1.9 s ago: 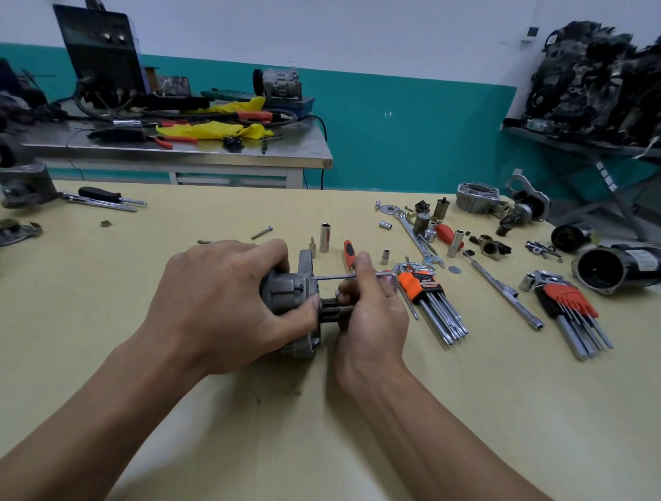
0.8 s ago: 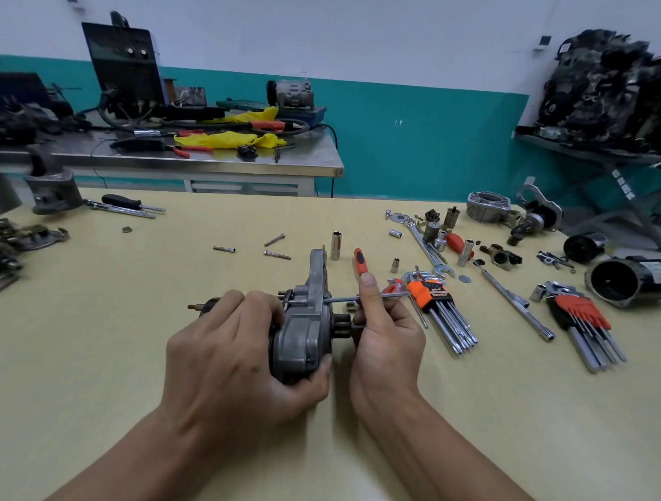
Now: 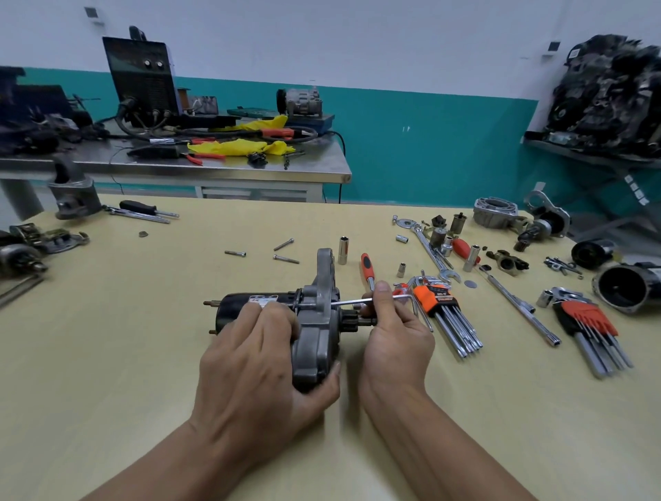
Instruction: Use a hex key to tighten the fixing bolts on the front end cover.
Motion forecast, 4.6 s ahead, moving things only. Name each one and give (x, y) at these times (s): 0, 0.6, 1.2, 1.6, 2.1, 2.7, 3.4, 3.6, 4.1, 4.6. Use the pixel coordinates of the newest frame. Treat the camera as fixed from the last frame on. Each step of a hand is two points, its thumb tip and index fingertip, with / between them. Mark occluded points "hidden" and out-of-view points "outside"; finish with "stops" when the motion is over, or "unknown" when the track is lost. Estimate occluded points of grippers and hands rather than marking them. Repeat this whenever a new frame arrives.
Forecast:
starter motor: (299, 331) (298, 353) (300, 356) (292, 357) (292, 355) (291, 326) (288, 329) (287, 329) (291, 331) (293, 339)
L-shaped hex key: (370, 301) (387, 304) (382, 307) (379, 301) (367, 307) (351, 308) (337, 315) (341, 314) (352, 292) (371, 305)
left hand: (334, 362)/(290, 338) (377, 301)/(370, 307) (374, 305)/(369, 308) (365, 302)/(366, 304) (365, 316)/(365, 239) (337, 344)/(299, 305) (322, 347)/(298, 300) (324, 347)/(297, 301) (316, 355)/(303, 304) (301, 372)/(318, 310)
right hand: (377, 280)/(360, 299) (376, 298)/(359, 310) (402, 297)/(416, 342) (404, 298)/(399, 307) (400, 307)/(398, 307) (356, 306)/(388, 313) (343, 305)/(385, 332) (344, 305)/(378, 322) (370, 291)/(411, 319) (389, 306)/(412, 321)

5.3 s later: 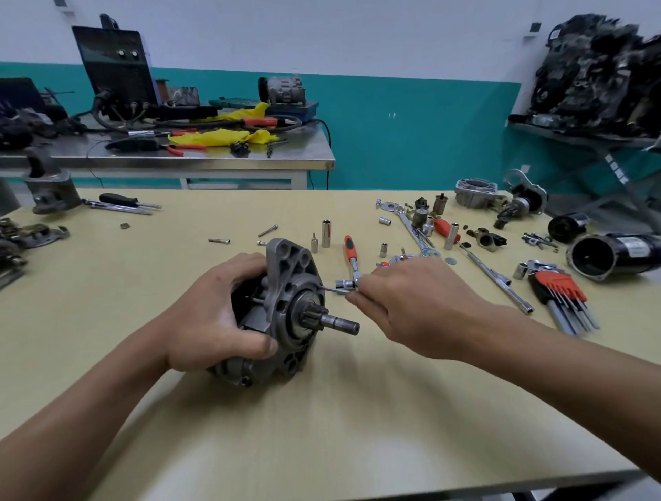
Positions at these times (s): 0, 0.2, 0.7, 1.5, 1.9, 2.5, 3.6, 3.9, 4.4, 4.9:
starter motor: (273, 312) (272, 313) (271, 307) (262, 302) (263, 302) (256, 299) (260, 301) (263, 297) (258, 292) (255, 293)
L-shaped hex key: (341, 291) (343, 292) (336, 284) (312, 290) (307, 288) (318, 284) (311, 281) (297, 283) (327, 276) (308, 273)
left hand: (275, 343)/(301, 281) (273, 343)/(297, 279) (280, 337)/(296, 281) (286, 322)/(283, 266) (285, 320)/(281, 263) (282, 314)/(270, 249) (281, 313)/(304, 273) (285, 303)/(304, 277) (291, 273)/(305, 272) (290, 269)/(306, 266)
right hand: (345, 290)/(376, 304) (353, 297)/(381, 304) (343, 263)/(383, 301) (329, 288)/(356, 304) (317, 278)/(337, 303) (315, 273)/(327, 285) (298, 291)/(314, 299) (298, 295)/(314, 295) (313, 287)/(329, 289) (321, 261)/(316, 281)

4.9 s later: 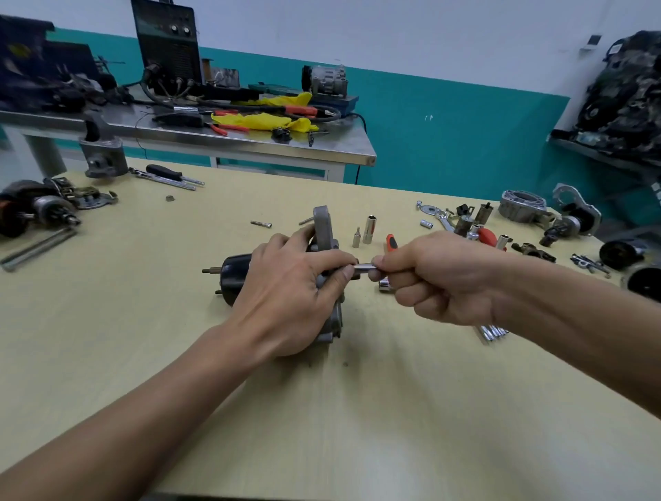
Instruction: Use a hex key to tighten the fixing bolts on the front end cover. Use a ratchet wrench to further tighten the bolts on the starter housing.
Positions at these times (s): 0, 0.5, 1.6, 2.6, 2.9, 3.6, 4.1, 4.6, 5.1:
starter motor: (310, 281) (311, 278) (310, 277) (310, 275) (307, 276) (303, 285) (301, 295) (315, 288) (317, 286)
L-shaped hex key: (365, 268) (370, 265) (361, 265) (358, 266) (359, 265) (373, 272) (372, 274) (390, 288) (397, 303)
left hand: (351, 261)/(361, 261) (349, 259)/(355, 260) (346, 257)/(353, 258) (347, 258)/(353, 258) (347, 260)/(355, 254) (334, 302)/(309, 211) (287, 275)/(308, 221) (352, 359)/(325, 235) (347, 332)/(317, 263)
right hand: (377, 257)/(372, 277) (393, 283)/(395, 265) (368, 261)/(377, 254) (374, 299)/(368, 268) (367, 259)/(373, 273) (362, 266)/(395, 284) (384, 267)/(413, 290) (405, 271)/(408, 285) (421, 270)/(400, 257)

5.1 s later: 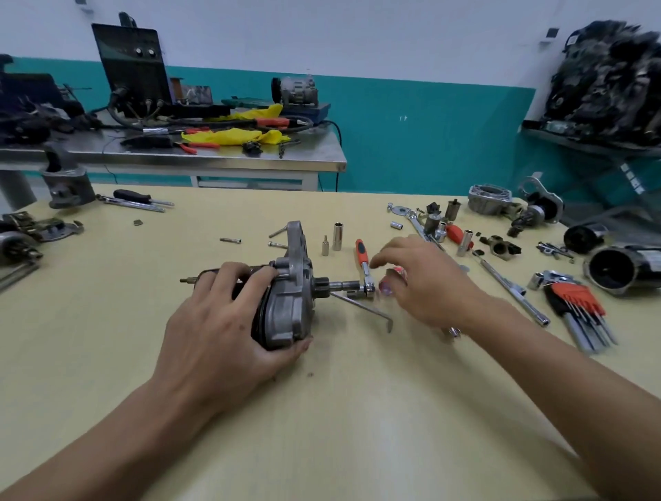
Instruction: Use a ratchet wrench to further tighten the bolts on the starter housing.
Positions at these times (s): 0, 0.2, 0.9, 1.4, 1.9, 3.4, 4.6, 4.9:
starter motor: (277, 300) (274, 295) (262, 297) (262, 297) (262, 297) (262, 297) (256, 295) (256, 294)
red-handled ratchet wrench: (364, 261) (364, 259) (347, 190) (436, 220) (468, 239) (413, 261) (335, 266) (330, 266)
short chrome socket: (353, 294) (353, 294) (345, 146) (399, 155) hidden (359, 261) stops
bit socket: (325, 246) (325, 246) (325, 246) (325, 246) hidden (356, 210) (307, 315) (309, 315)
left hand: (308, 342)/(276, 277) (306, 336)/(274, 274) (314, 164)/(310, 138) (394, 146)/(393, 161) (359, 269)/(350, 256) (358, 201)/(370, 208) (285, 348)/(282, 293) (291, 323)/(276, 290)
right hand: (384, 273)/(364, 262) (383, 279)/(350, 269) (349, 177)/(343, 178) (433, 155)/(425, 163) (456, 188)/(441, 196) (382, 204)/(368, 213) (316, 315)/(326, 334) (317, 312)/(327, 336)

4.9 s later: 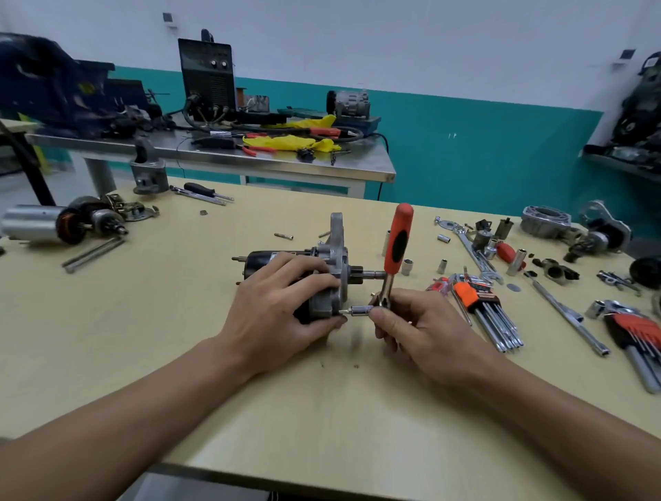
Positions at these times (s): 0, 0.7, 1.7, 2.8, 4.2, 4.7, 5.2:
red-handled ratchet wrench: (393, 261) (388, 258) (370, 259) (376, 249) (370, 263) (369, 326) (376, 256)
bit socket: (357, 311) (353, 314) (354, 308) (358, 310) (335, 315) (338, 309) (341, 311)
left hand: (343, 315)/(331, 282) (345, 314)/(332, 284) (350, 308)/(341, 297) (355, 303)/(346, 298) (337, 317)/(297, 268) (334, 315)/(300, 275) (337, 311)/(303, 275)
right hand: (369, 307)/(378, 330) (366, 308)/(376, 334) (361, 287)/(369, 324) (359, 298)/(364, 320) (343, 297)/(353, 333) (347, 321)/(342, 309) (348, 293)/(361, 320)

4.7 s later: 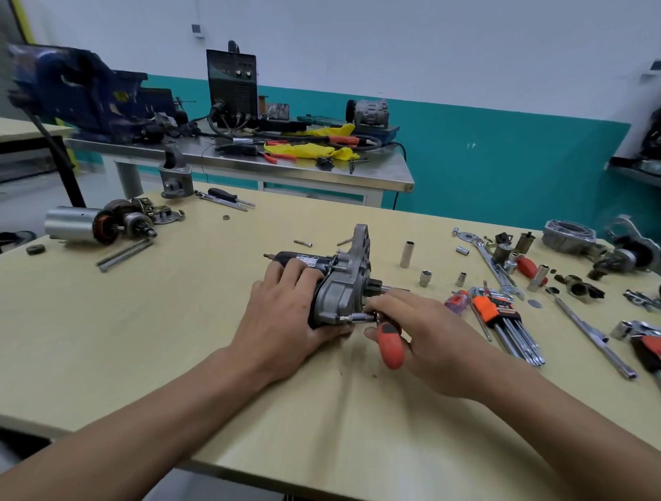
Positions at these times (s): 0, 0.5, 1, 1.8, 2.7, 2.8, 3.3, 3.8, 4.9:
red-handled ratchet wrench: (388, 337) (398, 268) (387, 256) (397, 261) (389, 281) (394, 377) (401, 349) (397, 263) (401, 255)
right hand: (367, 331)/(362, 319) (369, 303)/(381, 331) (366, 303)/(377, 327) (356, 298)/(374, 328) (356, 305)/(384, 334) (361, 317)/(385, 322) (356, 311)/(387, 326) (362, 297)/(384, 330) (366, 302)/(380, 328)

